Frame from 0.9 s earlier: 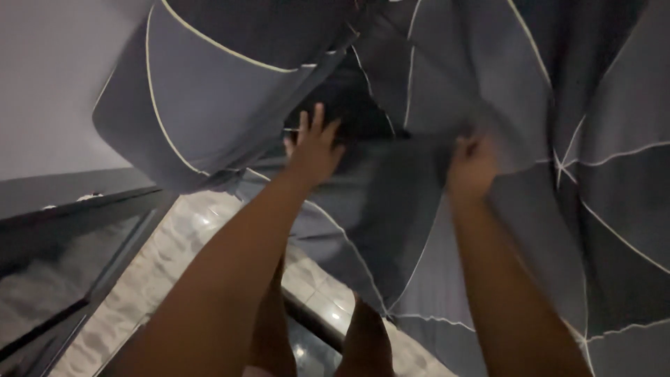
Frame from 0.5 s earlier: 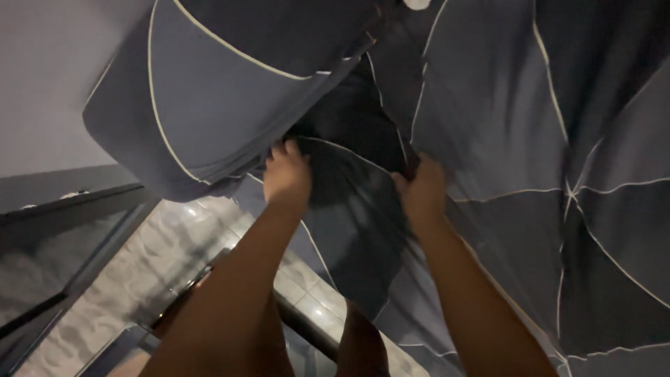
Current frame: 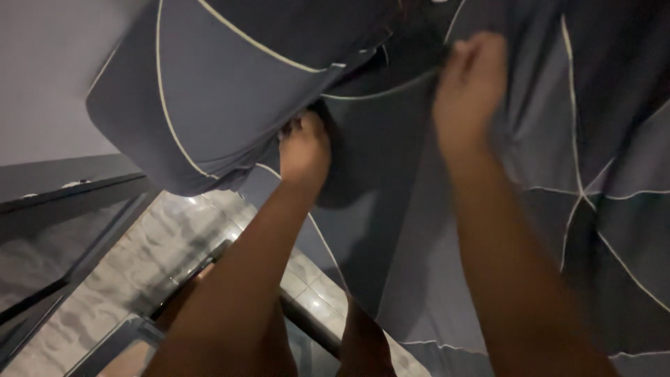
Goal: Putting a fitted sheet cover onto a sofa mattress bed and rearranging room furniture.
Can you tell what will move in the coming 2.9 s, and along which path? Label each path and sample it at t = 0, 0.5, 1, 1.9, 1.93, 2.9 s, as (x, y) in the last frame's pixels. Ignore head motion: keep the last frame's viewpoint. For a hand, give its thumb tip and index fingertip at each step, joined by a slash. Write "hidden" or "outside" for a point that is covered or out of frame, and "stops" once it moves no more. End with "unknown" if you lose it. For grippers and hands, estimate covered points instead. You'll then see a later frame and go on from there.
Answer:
dark gray geometric fitted sofa cover: (482, 183) (462, 193) (450, 179) (423, 179) (421, 179) (478, 181)
left hand: (318, 128)/(313, 122) (320, 143)/(296, 119) (306, 148)/(297, 118) (271, 189)/(252, 165) (267, 193)/(251, 168) (369, 138)/(364, 95)
right hand: (452, 55)/(450, 64) (327, 131)/(348, 101) (305, 99)/(335, 62) (269, 158)/(284, 127) (266, 155)/(284, 125) (420, 92)/(446, 68)

